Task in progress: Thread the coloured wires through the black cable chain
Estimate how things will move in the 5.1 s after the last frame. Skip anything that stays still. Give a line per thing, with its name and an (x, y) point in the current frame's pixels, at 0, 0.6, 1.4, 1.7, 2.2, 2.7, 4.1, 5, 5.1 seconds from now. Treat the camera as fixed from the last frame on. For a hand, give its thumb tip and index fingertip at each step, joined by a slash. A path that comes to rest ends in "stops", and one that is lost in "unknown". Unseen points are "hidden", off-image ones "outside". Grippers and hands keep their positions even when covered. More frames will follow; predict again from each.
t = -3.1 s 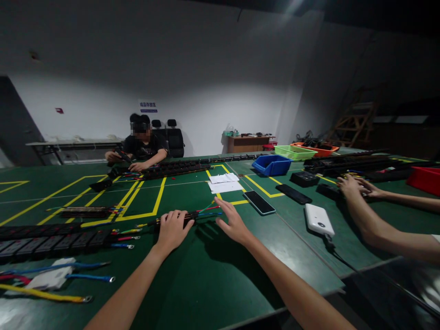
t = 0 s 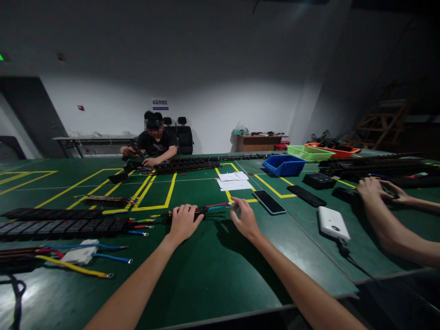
right hand: (233, 210)/(230, 199) (232, 207)/(231, 211) (233, 205)/(231, 207) (232, 205)/(232, 201) (229, 208)/(226, 200) (229, 210)/(226, 198) (229, 210)/(228, 210) (233, 207)/(234, 217) (233, 208)/(234, 217)

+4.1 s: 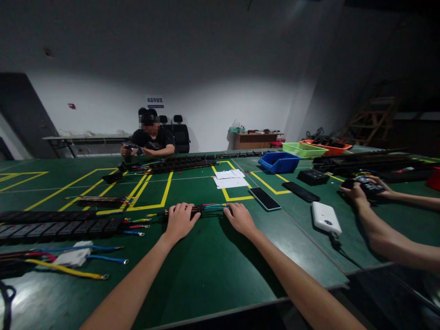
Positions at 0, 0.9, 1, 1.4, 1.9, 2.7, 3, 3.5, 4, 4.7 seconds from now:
right hand: (225, 208)/(225, 207) (229, 205)/(230, 214) (229, 205)/(230, 214) (229, 206)/(230, 216) (229, 206)/(231, 216) (229, 207)/(231, 217) (228, 207)/(231, 217) (228, 207)/(231, 217) (228, 207)/(230, 217) (228, 206)/(229, 208)

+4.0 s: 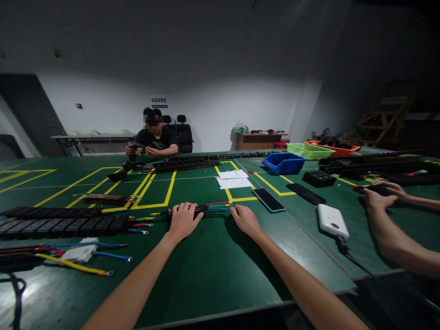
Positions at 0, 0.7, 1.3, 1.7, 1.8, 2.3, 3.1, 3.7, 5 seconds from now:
right hand: (232, 208)/(234, 217) (231, 206)/(232, 209) (234, 209)/(232, 208) (234, 209)/(233, 210) (234, 208)/(233, 209) (234, 209)/(232, 202) stops

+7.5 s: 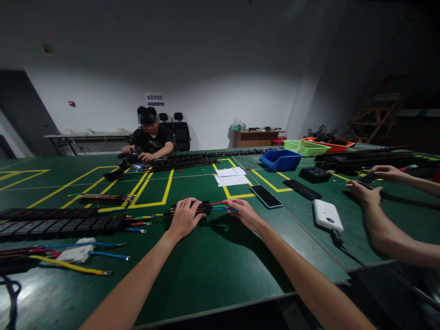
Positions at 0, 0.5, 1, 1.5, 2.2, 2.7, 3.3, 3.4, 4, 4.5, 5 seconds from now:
bundle of coloured wires with short black chain segment: (200, 209) (201, 209) (202, 210) (203, 212) (204, 216) (204, 216) (204, 217) (204, 216) (201, 218) stops
left hand: (204, 213)/(202, 204) (204, 215)/(203, 205) (205, 216)/(204, 206) (206, 218)/(207, 209) (210, 222)/(208, 214) (210, 222)/(208, 214) (211, 221)/(208, 214) (212, 221)/(209, 214) (214, 217)/(210, 218) (214, 221)/(214, 216) (211, 220)/(214, 217)
right hand: (227, 202)/(224, 203) (227, 202)/(221, 204) (228, 208)/(222, 210) (229, 214)/(224, 211) (227, 217)/(226, 216) (222, 217)/(225, 217) (222, 218)/(224, 218) (221, 218)/(224, 218) (219, 217)/(221, 217) stops

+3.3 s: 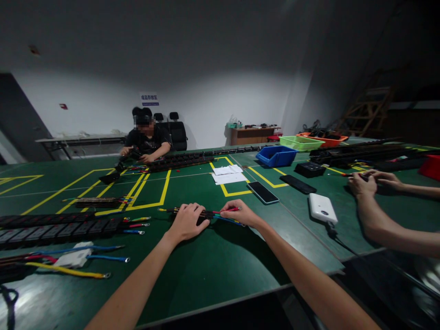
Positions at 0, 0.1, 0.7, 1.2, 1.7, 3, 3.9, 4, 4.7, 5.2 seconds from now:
right hand: (220, 216)/(222, 216) (219, 216)/(222, 216) (217, 215)/(219, 215) (214, 216)/(219, 216) (214, 214)/(221, 216) (215, 213)/(220, 215) (224, 211)/(225, 210) (221, 212)/(221, 213) (219, 209)/(222, 210) (230, 198)/(237, 209)

